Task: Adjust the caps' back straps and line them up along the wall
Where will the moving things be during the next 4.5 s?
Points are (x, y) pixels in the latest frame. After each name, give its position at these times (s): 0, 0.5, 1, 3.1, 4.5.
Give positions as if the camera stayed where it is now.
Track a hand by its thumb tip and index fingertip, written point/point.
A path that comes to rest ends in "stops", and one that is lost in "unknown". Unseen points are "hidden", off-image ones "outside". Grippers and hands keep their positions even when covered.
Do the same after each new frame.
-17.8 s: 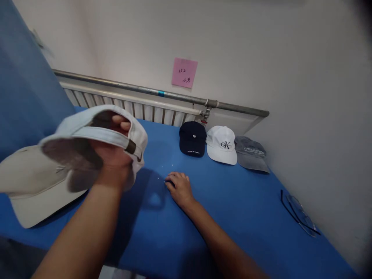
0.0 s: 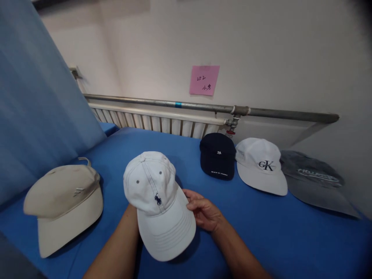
white cap with navy polo player logo: (158, 203) (169, 181) (172, 178) hidden (183, 149)
right hand: (187, 206)/(177, 194) (190, 194)/(185, 182) (191, 190)/(187, 178) unknown

